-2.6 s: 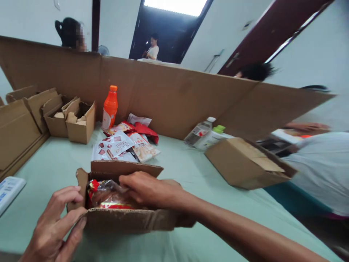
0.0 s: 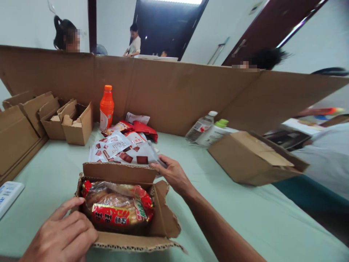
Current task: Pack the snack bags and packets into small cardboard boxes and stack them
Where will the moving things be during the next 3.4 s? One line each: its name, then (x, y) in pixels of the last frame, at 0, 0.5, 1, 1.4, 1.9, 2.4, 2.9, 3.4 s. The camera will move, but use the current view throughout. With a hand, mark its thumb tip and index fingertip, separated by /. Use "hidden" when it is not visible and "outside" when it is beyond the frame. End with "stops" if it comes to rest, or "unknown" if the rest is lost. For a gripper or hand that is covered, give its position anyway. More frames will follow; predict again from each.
small cardboard box with tape: hidden (129, 215) (118, 220) (118, 217) (121, 215) (118, 206) (121, 204) (122, 211)
white Super Meal packet: (139, 151) (201, 137) (105, 226) (108, 221) (115, 214) (105, 224) hidden hidden
right hand: (148, 163)/(148, 163) (204, 154)/(208, 146) (125, 214)/(128, 229) (130, 225)/(112, 202) (123, 200)/(127, 214) (150, 175)/(147, 175) (158, 212)/(144, 209) (163, 208)/(152, 173)

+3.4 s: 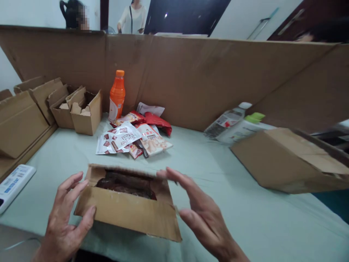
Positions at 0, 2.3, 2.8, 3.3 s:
small cardboard box with tape: (128, 204) hidden (267, 184) (267, 184)
small brown cardboard box: (87, 113) (85, 113) (85, 121) (85, 156)
left hand: (86, 200)/(87, 182) (89, 119)/(83, 110) (82, 120)/(78, 115) (59, 171)/(62, 178)

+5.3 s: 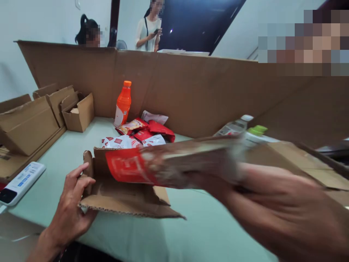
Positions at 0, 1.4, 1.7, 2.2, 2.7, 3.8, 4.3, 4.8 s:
small brown cardboard box: (125, 188) (127, 184) (125, 185) (125, 186) (119, 182) (125, 178) (126, 176) (126, 174)
red and beige snack bag: hidden (112, 179) (108, 181) (114, 177) (109, 181) (121, 169) (126, 170) (131, 171)
white Super Meal packet: (154, 141) (154, 141) (154, 141) (154, 141) (154, 141) (159, 153) (177, 159) (215, 153)
left hand: (91, 195)/(96, 183) (92, 194)/(100, 190) (93, 195)/(102, 189) (93, 194)/(101, 189) (93, 193)/(100, 190) (90, 196)/(103, 188) unknown

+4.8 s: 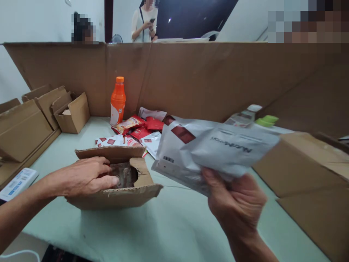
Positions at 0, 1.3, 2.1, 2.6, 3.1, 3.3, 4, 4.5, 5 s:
small brown cardboard box: (116, 180) (111, 183) (112, 192) (112, 196) (110, 196) (113, 201) (114, 196) (112, 200) (105, 188)
red and beige snack bag: (123, 175) hidden (117, 207) stops
white Super Meal packet: (213, 154) (107, 165) (108, 193) (107, 190) (104, 193) (102, 198) (107, 195) (103, 193) (98, 191)
white Super Meal packet: (153, 143) (153, 143) (153, 143) (133, 160) (113, 176) (106, 182) (104, 185) stops
white Super Meal packet: (110, 142) (110, 142) (110, 142) (110, 142) (110, 142) (110, 142) (110, 142) (113, 149) (141, 164)
left hand: (118, 178)/(113, 186) (97, 188)/(93, 201) (78, 219)/(100, 207) (73, 219)/(98, 219) (80, 223)/(101, 218) (80, 230)/(99, 221) (81, 234)/(100, 206) (72, 229)/(101, 202) (65, 210)/(63, 176)
right hand: (197, 169)/(205, 162) (135, 167)/(118, 171) (128, 174)/(119, 174) unknown

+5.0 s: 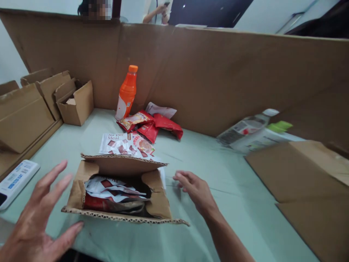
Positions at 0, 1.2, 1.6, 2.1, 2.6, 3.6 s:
small brown cardboard box: (120, 191) (117, 187) (133, 222) (293, 239) (296, 163) (267, 161)
small open cardboard box: (76, 103) (76, 103) (76, 103) (76, 103) (76, 103) (74, 111)
left hand: (74, 214)/(73, 177) (78, 188)/(83, 173) unknown
right hand: (175, 175)/(175, 178) (141, 225)/(134, 179) outside/(154, 231) outside (291, 164)/(308, 160) (170, 193)/(168, 183)

